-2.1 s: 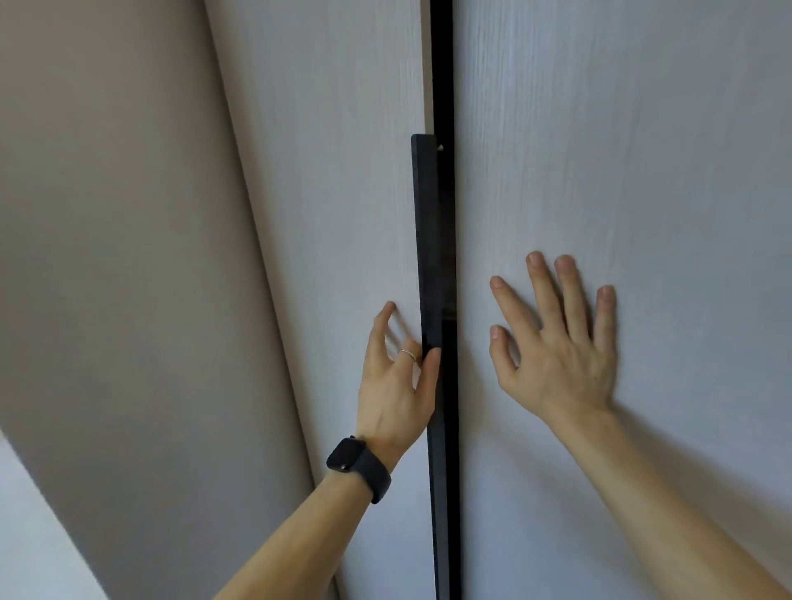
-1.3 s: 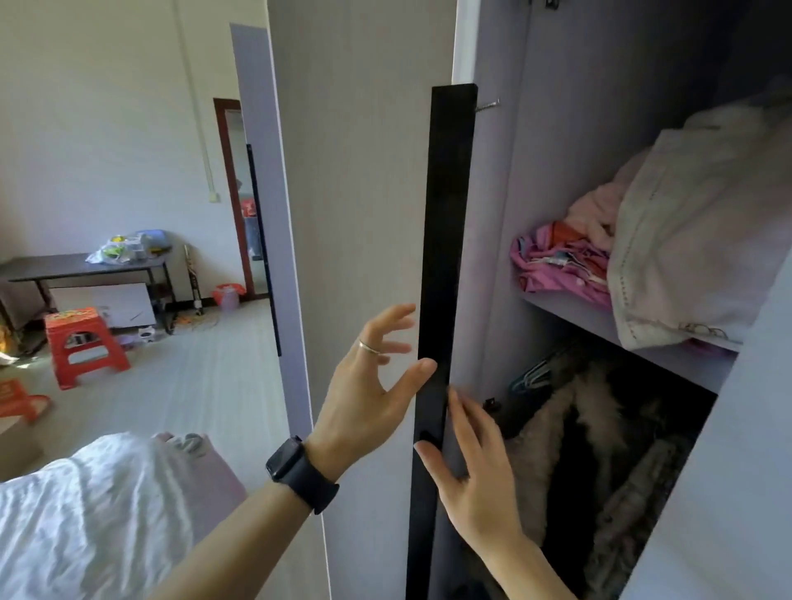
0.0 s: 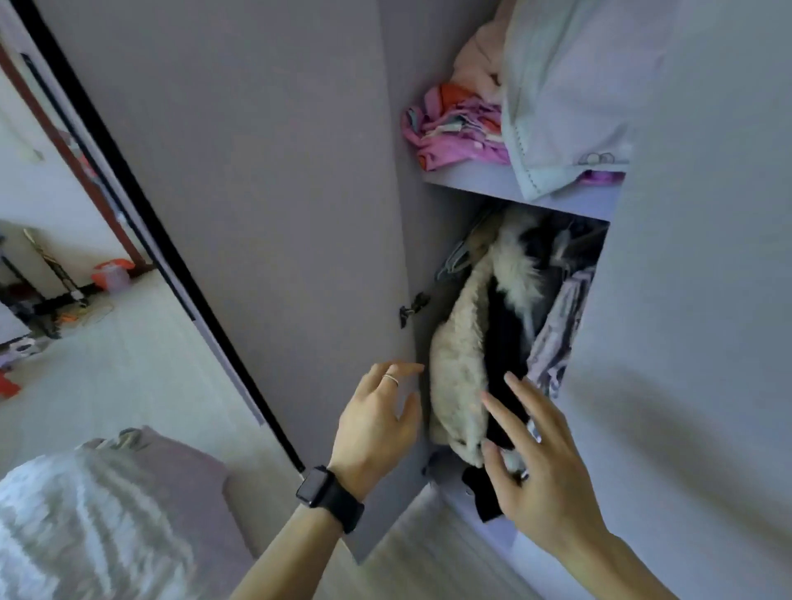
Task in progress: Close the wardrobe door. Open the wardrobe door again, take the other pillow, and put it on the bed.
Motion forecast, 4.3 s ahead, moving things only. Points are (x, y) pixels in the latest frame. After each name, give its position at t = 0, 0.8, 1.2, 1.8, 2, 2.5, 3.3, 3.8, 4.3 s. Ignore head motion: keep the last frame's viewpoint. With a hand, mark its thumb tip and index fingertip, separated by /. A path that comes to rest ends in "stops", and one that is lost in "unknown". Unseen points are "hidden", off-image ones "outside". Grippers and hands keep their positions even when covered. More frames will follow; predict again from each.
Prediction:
plain wood-grain wardrobe door: (693, 309) outside outside outside outside hidden hidden hidden hidden
left hand: (413, 392)/(421, 365) (616, 275)/(617, 267) (604, 291)/(601, 283) (563, 450)/(588, 441) outside unknown
right hand: (487, 440)/(481, 391) (736, 287)/outside (725, 306)/outside (598, 522)/(669, 501) outside unknown

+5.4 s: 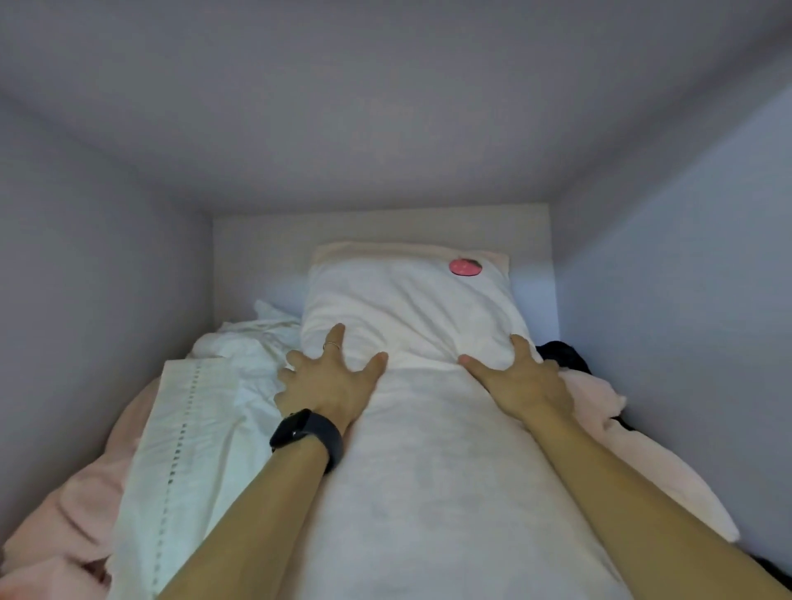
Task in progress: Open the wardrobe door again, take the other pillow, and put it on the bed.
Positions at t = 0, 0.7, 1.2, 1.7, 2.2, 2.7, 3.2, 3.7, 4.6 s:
pale pink pillow with strawberry patch: (427, 414) (541, 493) hidden hidden hidden hidden hidden hidden hidden
left hand: (384, 352)/(336, 325) (374, 312)/(313, 263) unknown
right hand: (463, 354)/(513, 335) (517, 307)/(583, 268) (346, 475)/(476, 354) unknown

